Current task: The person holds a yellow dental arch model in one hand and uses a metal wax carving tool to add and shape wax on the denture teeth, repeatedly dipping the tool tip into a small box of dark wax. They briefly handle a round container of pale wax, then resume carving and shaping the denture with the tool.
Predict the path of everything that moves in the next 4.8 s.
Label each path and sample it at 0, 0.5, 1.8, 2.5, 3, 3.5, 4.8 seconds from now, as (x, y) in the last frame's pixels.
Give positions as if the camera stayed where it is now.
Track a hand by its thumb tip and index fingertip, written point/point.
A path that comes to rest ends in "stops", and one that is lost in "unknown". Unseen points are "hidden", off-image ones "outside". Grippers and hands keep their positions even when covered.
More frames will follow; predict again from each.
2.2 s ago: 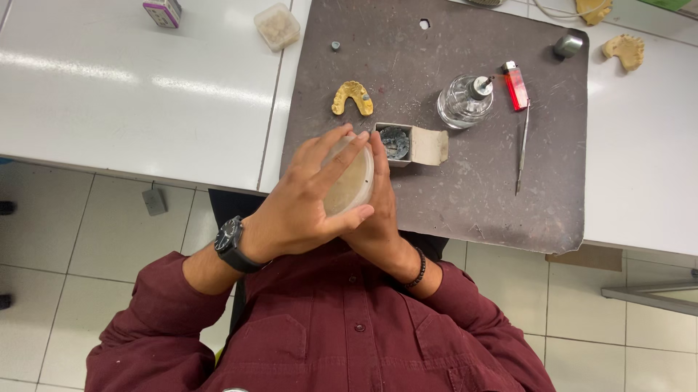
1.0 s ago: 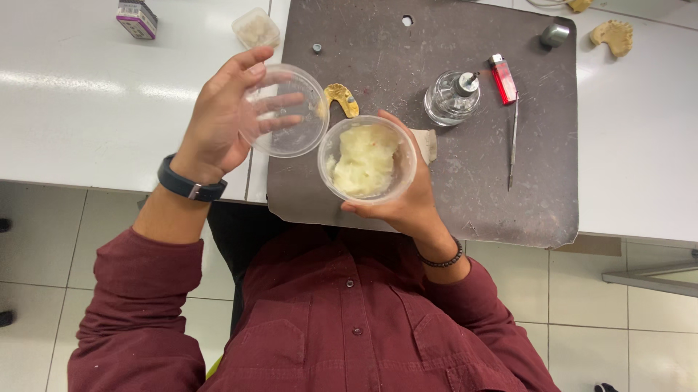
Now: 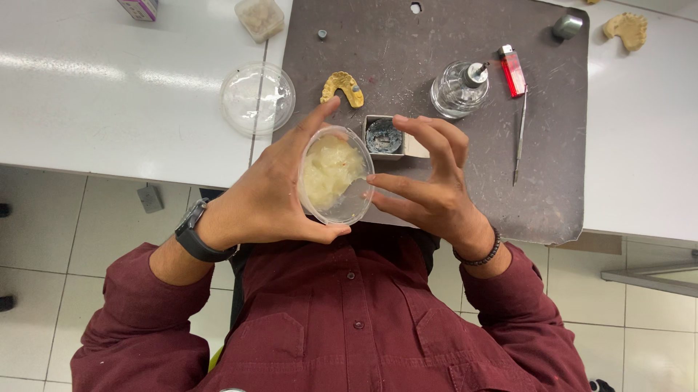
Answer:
round clear container of pale wax: (336, 175) (344, 182) (332, 10) stops
yellow dental arch model with blue wax tooth: (342, 85) (342, 85) (342, 85) (338, 146) (342, 168) (345, 170) (341, 181)
left hand: (343, 231)/(332, 97) (351, 239)/(348, 106) unknown
right hand: (369, 194)/(375, 182) (375, 199)/(377, 189) (429, 191)/(435, 155) (340, 211)/(362, 154) (325, 230)/(351, 178) (320, 232)/(349, 179) (333, 268)/(358, 200)

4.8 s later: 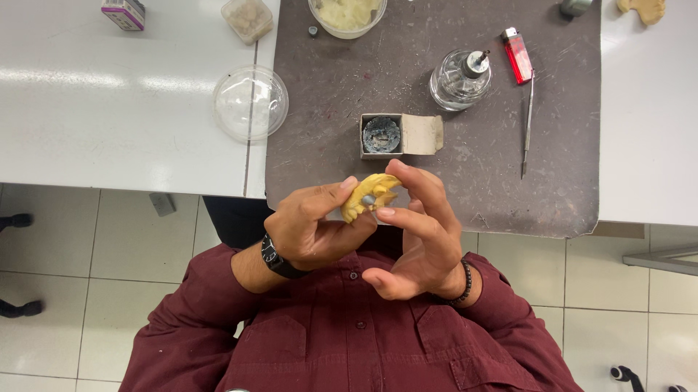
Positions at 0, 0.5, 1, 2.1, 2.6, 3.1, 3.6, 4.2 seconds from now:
yellow dental arch model with blue wax tooth: (369, 192) (374, 194) (371, 171) (372, 189) (374, 189) (372, 192) (371, 194) (374, 206)
left hand: (376, 208)/(348, 184) (374, 205)/(350, 181) (364, 187)/(370, 142) (376, 220)/(361, 159) (379, 219)/(365, 170) (380, 223)/(362, 165) (375, 216)/(375, 158) (378, 231)/(388, 161)
right hand: (364, 273)/(385, 207) (373, 287)/(376, 209) (377, 225)/(416, 174) (356, 248)/(371, 200) (357, 250)/(376, 203) (364, 253)/(376, 203) (370, 254)/(395, 203) (371, 255)/(387, 211)

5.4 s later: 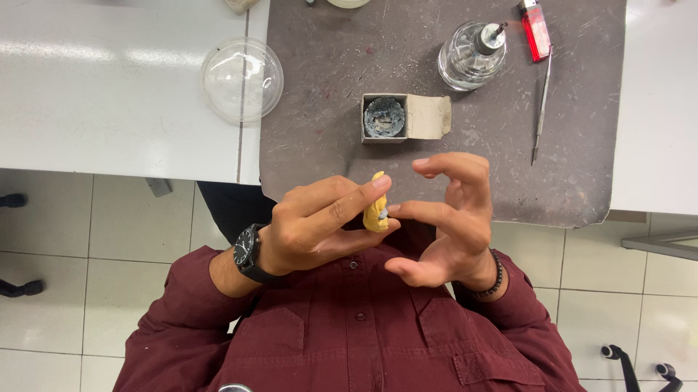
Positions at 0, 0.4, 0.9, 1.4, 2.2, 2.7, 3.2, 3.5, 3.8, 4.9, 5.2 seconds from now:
yellow dental arch model with blue wax tooth: (376, 207) (373, 208) (382, 211) (371, 211) (374, 212) (356, 201) (341, 159) (344, 161) (340, 154) hidden hidden
metal wax carving tool: (542, 106) (542, 106) (542, 106) (542, 106) (542, 106) (542, 106) (548, 106) (488, 201) (435, 208) (361, 129) (361, 134)
left hand: (390, 227)/(386, 182) (391, 235)/(358, 184) (394, 238)/(387, 195) (383, 234)/(352, 195) (388, 228)/(372, 174) (373, 216)/(348, 155) (353, 182)/(345, 120) (354, 187)/(350, 124) (348, 178)/(335, 122) (351, 147)/(363, 100) (358, 150)/(367, 114)
right hand: (387, 266)/(399, 211) (388, 293)/(378, 219) (385, 288)/(388, 224) (397, 304)/(380, 227) (406, 306)/(389, 224) (550, 113)/(584, 83) (545, 127)/(586, 75) (507, 204)/(477, 131) (438, 222)/(423, 140) (468, 164)/(407, 100) (459, 178)/(400, 107)

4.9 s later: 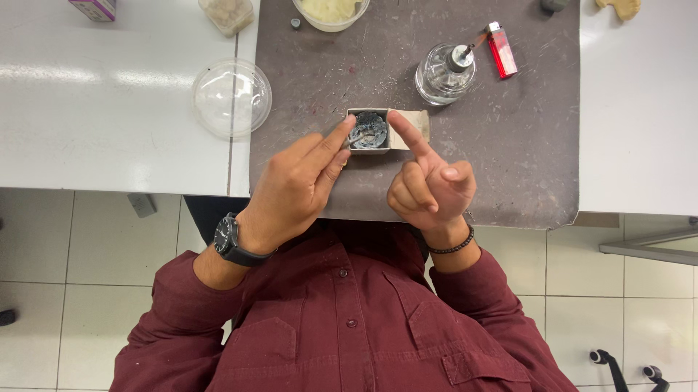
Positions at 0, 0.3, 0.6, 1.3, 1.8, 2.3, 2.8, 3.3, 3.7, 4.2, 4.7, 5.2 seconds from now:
yellow dental arch model with blue wax tooth: hidden hidden (309, 149) (309, 149) (309, 149) (319, 165) (348, 203) (357, 208) (360, 209) (366, 210) stops
metal wax carving tool: (351, 142) (352, 146) (354, 152) (368, 163) (398, 206) (429, 210) (427, 233) (425, 234) (426, 233) (438, 230) (440, 231) (442, 238)
left hand: (341, 161)/(351, 116) (348, 163)/(355, 129) (352, 167)/(362, 135) (357, 181)/(352, 125) (316, 171)/(308, 114) (340, 186)/(311, 135) (364, 223)/(357, 157) (370, 228)/(373, 169) (371, 228)/(378, 174) (374, 229)/(385, 176) (375, 226)/(387, 180) (377, 228)/(387, 183)
right hand: (452, 173)/(391, 115) (444, 186)/(386, 122) (435, 199)/(380, 130) (367, 178)/(373, 166) (382, 180)/(386, 174) (408, 193)/(410, 179) (414, 223)/(423, 221) (402, 221)/(407, 221) (405, 220)/(408, 221) (420, 225)/(419, 222) (419, 228)/(418, 223) (417, 229)/(419, 227)

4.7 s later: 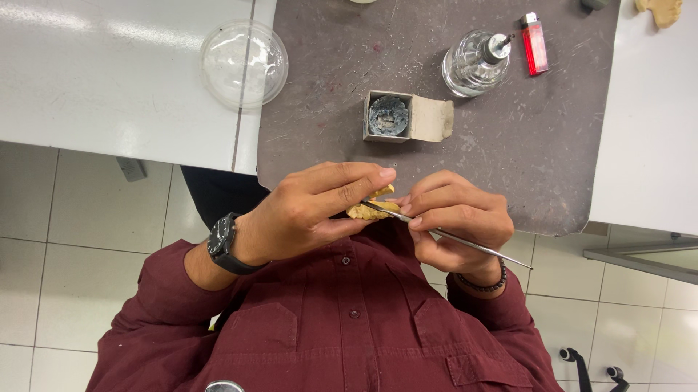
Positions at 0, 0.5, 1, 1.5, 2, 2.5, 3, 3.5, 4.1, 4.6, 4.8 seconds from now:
round clear plastic lid: (244, 63) (244, 63) (244, 63) (244, 63) (244, 63) (244, 63) (244, 63) (244, 63) (244, 63) (246, 57) (269, 41)
yellow dental arch model with blue wax tooth: (372, 205) (375, 206) (383, 206) (385, 204) (386, 204) (381, 205) (379, 200) outside (399, 62) (538, 106) (534, 110)
metal wax carving tool: (444, 233) (444, 240) (449, 242) (445, 244) (448, 244) (455, 243) (448, 241) (456, 176) (466, 95) (566, 129) (581, 136)
left hand: (374, 218)/(392, 174) (375, 220)/(391, 178) (371, 221)/(395, 180) (371, 220)/(395, 182) (371, 218)/(397, 181) (372, 219)/(393, 176) (368, 214)/(388, 166) (372, 43)/outside (403, 109)/(423, 18) (260, 107)/outside (289, 105)/outside
right hand: (416, 223)/(417, 219) (414, 225)/(417, 223) (421, 230)/(423, 226) (415, 229)/(418, 228) (416, 227)/(421, 225) (427, 230)/(430, 226) (422, 230)/(424, 226) outside (417, 98)/(427, 70) (523, 120)/(543, 111) (514, 126)/(552, 105)

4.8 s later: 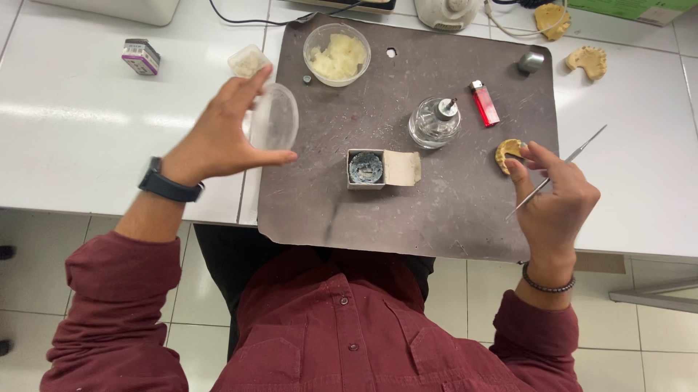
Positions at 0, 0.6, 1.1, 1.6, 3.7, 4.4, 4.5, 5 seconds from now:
round clear container of pale wax: (337, 56) (337, 56) (340, 164) (345, 154) (203, 27) stops
round clear plastic lid: (274, 120) (438, 181) (380, 166) (345, 151) (201, 22) stops
yellow dental arch model with blue wax tooth: (509, 154) (517, 153) (517, 153) (517, 153) (513, 168) (344, 116) (333, 73) (355, 88)
metal wax carving tool: (557, 171) (470, 188) (413, 180) (388, 150) (564, 192) (539, 224) (517, 228) (546, 220)
left hand: (293, 169)/(277, 71) (380, 83)/outside (339, 206)/(321, 92) (350, 204)/(325, 98) (308, 26)/(300, 38) (363, 148)/(352, 78) (356, 104)/(339, 36) (371, 112)/(364, 58)
right hand: (495, 168)/(524, 147) (409, 232)/(464, 135) (358, 219)/(393, 134) (334, 200)/(354, 122) (522, 175)/(529, 169) (505, 199)/(511, 191) (498, 200)/(502, 191) (578, 218)/(536, 184)

